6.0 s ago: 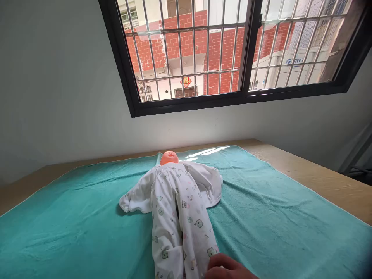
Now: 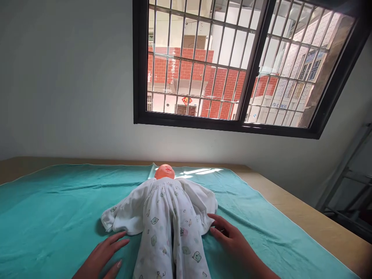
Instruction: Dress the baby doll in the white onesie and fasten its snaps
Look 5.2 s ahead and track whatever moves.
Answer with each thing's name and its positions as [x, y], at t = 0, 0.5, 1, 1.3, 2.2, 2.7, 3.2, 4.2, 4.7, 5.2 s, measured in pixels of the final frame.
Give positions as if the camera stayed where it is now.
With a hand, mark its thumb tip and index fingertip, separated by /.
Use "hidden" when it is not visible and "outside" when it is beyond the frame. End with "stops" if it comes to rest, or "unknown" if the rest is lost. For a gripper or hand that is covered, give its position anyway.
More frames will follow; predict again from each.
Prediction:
right hand: [210, 228]/[206, 217] [211, 224]/[206, 208] [211, 226]/[212, 204] [208, 229]/[206, 209] [213, 224]/[212, 206] [214, 224]/[211, 207] [213, 221]/[214, 204] [184, 229]/[175, 213] [188, 231]/[187, 239] [183, 237]/[195, 249]

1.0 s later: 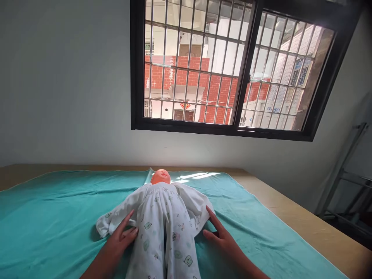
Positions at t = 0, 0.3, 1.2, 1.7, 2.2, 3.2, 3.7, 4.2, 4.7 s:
left hand: [136, 224]/[134, 210] [136, 222]/[131, 209] [138, 234]/[135, 220] [134, 247]/[137, 223] [133, 249]/[144, 226] [131, 237]/[130, 215] [134, 244]/[141, 222] [129, 250]/[144, 235] [135, 232]/[132, 225]
right hand: [204, 229]/[206, 208] [201, 232]/[200, 212] [206, 227]/[206, 210] [206, 227]/[205, 210] [206, 224]/[208, 207] [177, 232]/[167, 217] [180, 233]/[179, 242] [175, 240]/[186, 252] [170, 248]/[175, 257]

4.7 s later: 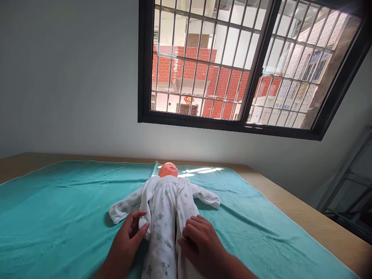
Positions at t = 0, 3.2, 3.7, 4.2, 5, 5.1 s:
left hand: [149, 221]/[145, 214] [149, 224]/[148, 216] [148, 223]/[148, 216] [150, 223]/[150, 219] [151, 223]/[148, 230] [160, 239]/[159, 245]

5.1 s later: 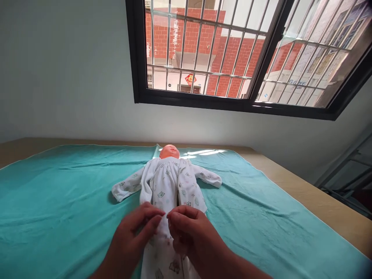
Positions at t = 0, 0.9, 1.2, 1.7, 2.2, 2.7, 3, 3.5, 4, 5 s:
left hand: [161, 216]/[161, 221] [164, 223]/[171, 222] [164, 230]/[166, 241] [150, 220]/[148, 237] [151, 223]/[157, 227] [153, 221]/[152, 236] [152, 223]/[159, 218] [156, 240]/[168, 223] [167, 226]/[170, 228] [168, 218]/[166, 238]
right hand: [170, 214]/[172, 222] [165, 218]/[168, 228] [168, 230]/[168, 239] [164, 238]/[149, 224] [171, 230]/[158, 217] [172, 221]/[160, 217] [173, 217]/[161, 215] [173, 214]/[163, 212] [168, 216]/[164, 221] [165, 223]/[160, 214]

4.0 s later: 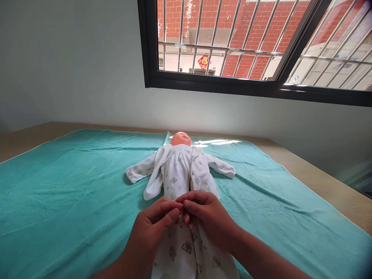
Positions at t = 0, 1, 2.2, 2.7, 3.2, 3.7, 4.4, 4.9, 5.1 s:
left hand: [181, 211]/[183, 214] [181, 204]/[180, 222] [180, 204]/[176, 221] [180, 207]/[177, 221] [179, 204]/[174, 219] [180, 204]/[175, 218] [179, 208]/[172, 223] [179, 210]/[174, 221] [179, 209]/[173, 220]
right hand: [182, 202]/[177, 206] [179, 209]/[173, 199] [179, 207]/[171, 201] [178, 207]/[175, 197] [178, 207]/[173, 198] [178, 207]/[177, 193] [177, 212]/[173, 198] [180, 209]/[175, 195] [177, 212]/[173, 198]

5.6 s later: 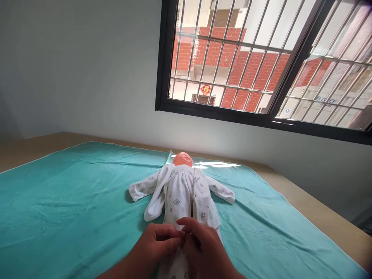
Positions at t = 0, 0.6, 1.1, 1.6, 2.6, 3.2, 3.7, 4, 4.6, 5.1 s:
white printed baby onesie top: [181, 184] [181, 184] [181, 184] [181, 184] [183, 183] [182, 177] [186, 176] [187, 181] [185, 186] [185, 187]
left hand: [185, 240]/[187, 246] [182, 242]/[184, 246] [179, 233]/[183, 224] [177, 229]/[182, 224] [163, 185]/[164, 183] [169, 169]/[167, 170] [185, 168]/[184, 165] [186, 170]/[187, 167] [191, 170]/[188, 171] [191, 169]/[189, 170]
right hand: [189, 239]/[175, 226] [191, 251]/[169, 237] [194, 233]/[182, 212] [191, 225]/[182, 212] [201, 178]/[202, 183] [196, 167]/[194, 173] [191, 166]/[191, 169] [187, 162]/[190, 167] [190, 164]/[191, 169] [188, 167]/[189, 170]

